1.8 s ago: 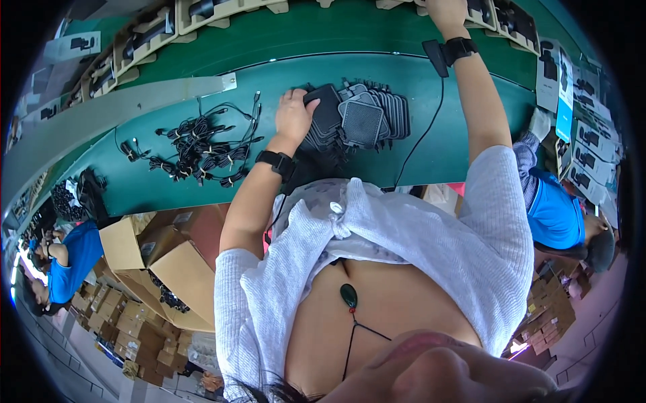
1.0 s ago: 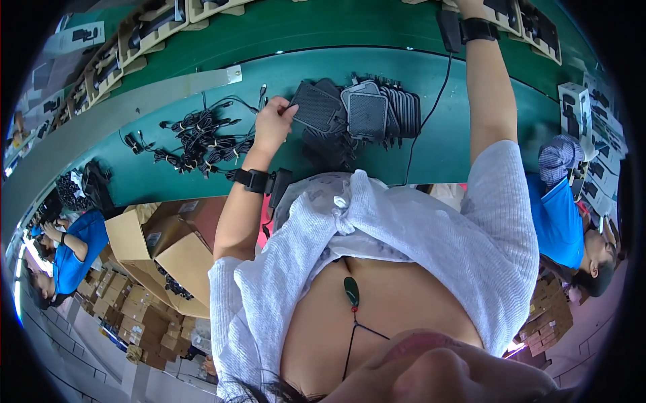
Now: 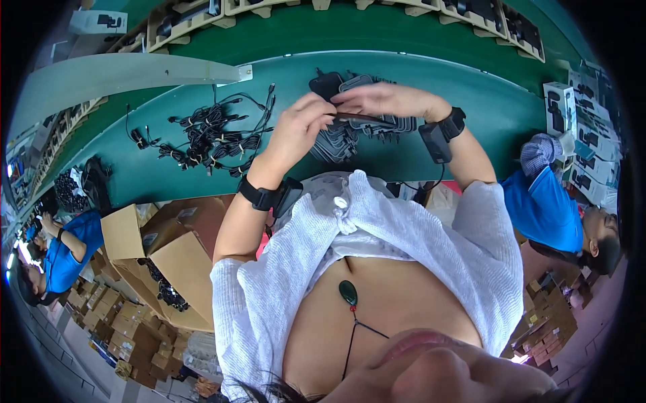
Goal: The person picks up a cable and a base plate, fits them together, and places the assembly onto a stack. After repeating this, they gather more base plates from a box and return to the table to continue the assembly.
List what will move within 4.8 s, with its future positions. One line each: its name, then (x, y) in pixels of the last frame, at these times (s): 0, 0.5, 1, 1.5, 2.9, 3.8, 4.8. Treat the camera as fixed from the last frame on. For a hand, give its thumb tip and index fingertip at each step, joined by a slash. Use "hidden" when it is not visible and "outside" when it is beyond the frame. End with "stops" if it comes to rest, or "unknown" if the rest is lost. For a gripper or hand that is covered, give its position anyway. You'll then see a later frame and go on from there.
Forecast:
square black mesh plate: (357, 118) (392, 32) outside outside hidden hidden hidden
bundled black cable: hidden hidden hidden (225, 146) (322, 81) hidden hidden
left hand: (326, 116)/(332, 114) (289, 139)/(285, 128) (258, 144)/(254, 139) (232, 147)/(229, 141) (321, 131)/(328, 139) (301, 128)/(300, 114) (292, 129)/(292, 119)
right hand: (361, 96)/(338, 101) outside outside (326, 55)/(320, 45) (336, 61)/(304, 64) outside outside

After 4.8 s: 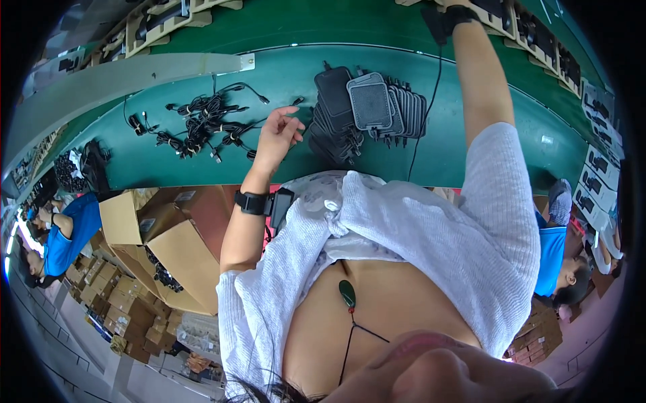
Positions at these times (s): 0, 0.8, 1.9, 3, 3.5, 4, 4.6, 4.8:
square black mesh plate: (333, 89) (335, 101) outside hidden hidden hidden hidden hidden
bundled black cable: hidden hidden (204, 103) (299, 64) (321, 98) outside outside hidden
left hand: (296, 120)/(296, 110) (327, 101)/(323, 87) (203, 101)/(196, 95) (318, 117)/(305, 98) (312, 102)/(317, 100) (313, 120)/(318, 120) (316, 130)/(320, 128) (317, 132)/(320, 130)
right hand: outside (335, 94)/(322, 80) outside (305, 53)/(290, 61) (321, 115)/(313, 91) outside outside outside

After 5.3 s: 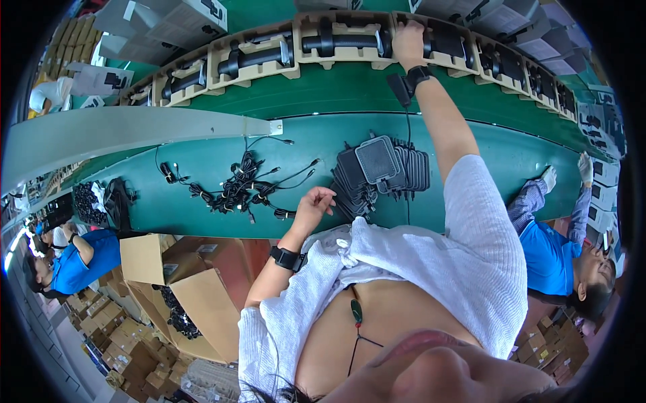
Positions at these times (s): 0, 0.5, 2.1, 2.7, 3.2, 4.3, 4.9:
square gray mesh plate: (376, 159) (376, 159) (370, 156) (404, 54) (390, 35) (400, 54) (400, 54)
bundled black cable: (285, 214) (285, 214) (294, 207) (291, 197) (293, 192) (297, 183) (286, 200)
left hand: (330, 196)/(333, 195) (326, 199)/(330, 197) (293, 198)/(291, 190) (290, 205)/(287, 196) (298, 202)/(287, 193) (323, 180)/(332, 174) (285, 170)/(294, 174)
right hand: (395, 29)/(402, 19) (404, 40)/(408, 34) (357, 163)/(358, 137) (418, 49)/(420, 44) (398, 37)/(412, 24) (309, 138)/(291, 131) (304, 171)/(300, 165)

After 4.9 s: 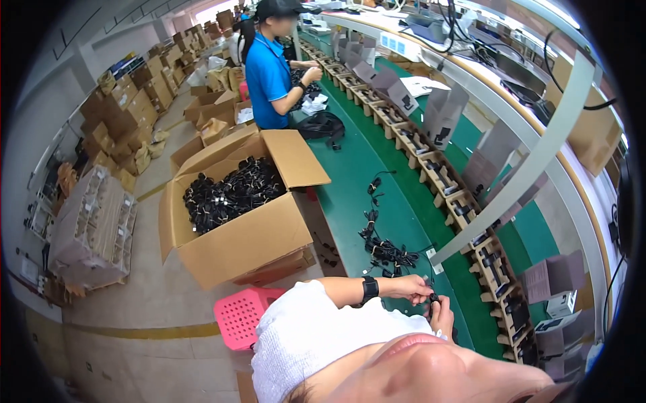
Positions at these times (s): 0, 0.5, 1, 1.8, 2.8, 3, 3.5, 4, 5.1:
square black mesh plate: (451, 334) (451, 334) (451, 334) (451, 334) (451, 334) (451, 334) (451, 334) (440, 332) (509, 317)
bundled black cable: (433, 300) (433, 295) (430, 316) (511, 319) (514, 307) hidden hidden hidden hidden
left hand: (431, 291)/(427, 298) (428, 291)/(428, 289) (423, 310)/(417, 309) (379, 296)/(394, 284) (376, 297)/(385, 289) (375, 296)/(383, 289) (383, 294)/(390, 288) (377, 278)/(394, 270) (386, 266)/(396, 257)
right hand: (436, 304)/(436, 300) (436, 297)/(435, 291) (428, 320)/(430, 310) (506, 324)/(508, 324) (515, 303)/(519, 308) (515, 306)/(521, 308) (513, 314)/(515, 314) (420, 342)/(431, 314) (506, 311)/(513, 315)

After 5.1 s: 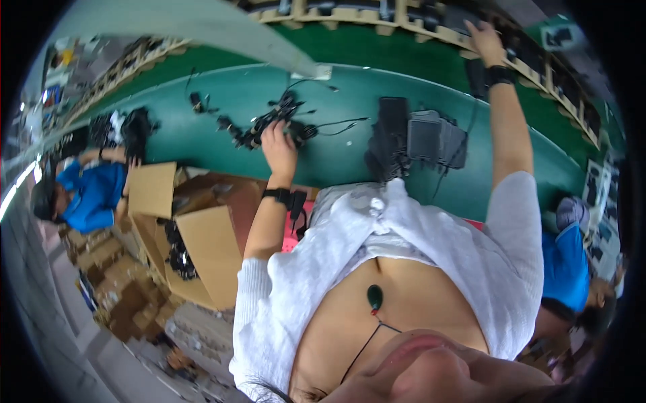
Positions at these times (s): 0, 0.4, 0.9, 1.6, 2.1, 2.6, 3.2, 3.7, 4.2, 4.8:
bundled black cable: hidden (289, 106) (305, 106) (299, 104) (330, 68) (337, 99) (355, 76) (346, 144) (385, 70) (444, 10)
left hand: (288, 136)/(282, 121) (289, 113)/(280, 109) (305, 111)/(300, 103) (304, 124)/(268, 99) (346, 135)/(351, 112) (317, 114)/(321, 103) (308, 111)/(324, 109) (338, 111)/(347, 115) (320, 121)/(308, 106) (312, 148)/(309, 121)
right hand: (463, 24)/(477, 20) (427, 51)/(431, 46) (331, 114)/(328, 98) (305, 110)/(301, 96) (316, 80)/(324, 77) (343, 124)/(341, 115) (353, 88)/(356, 86) (330, 141)/(311, 112) (388, 76)/(390, 66) outside/(448, 3)

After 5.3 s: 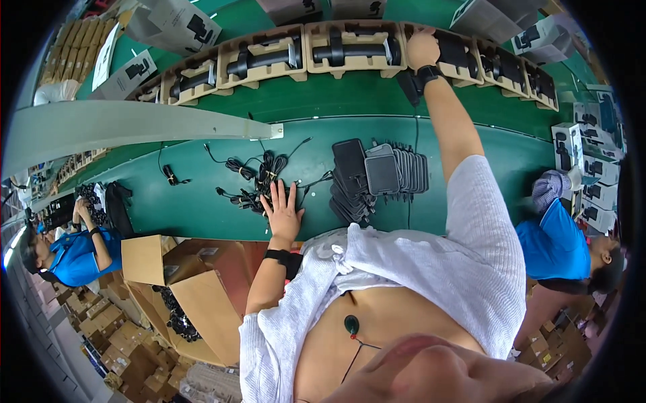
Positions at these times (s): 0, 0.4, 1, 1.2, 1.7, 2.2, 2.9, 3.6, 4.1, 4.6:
square black mesh plate: (348, 157) (348, 157) (348, 157) (343, 160) (354, 158) (413, 35) (406, 40) (413, 42) stops
bundled black cable: (415, 35) hidden hidden hidden hidden hidden (490, 67) stops
bundled black cable: hidden hidden hidden hidden (267, 177) (265, 181) (276, 190) (297, 202) (328, 153) (313, 198)
right hand: (413, 34)/(421, 30) (414, 42)/(416, 40) (353, 121)/(371, 109) (325, 157)/(343, 138) (354, 145)/(354, 132) (431, 31)/(436, 28) (427, 49)/(430, 36) (373, 112)/(376, 90) (328, 161)/(318, 160) (327, 204)/(320, 186)

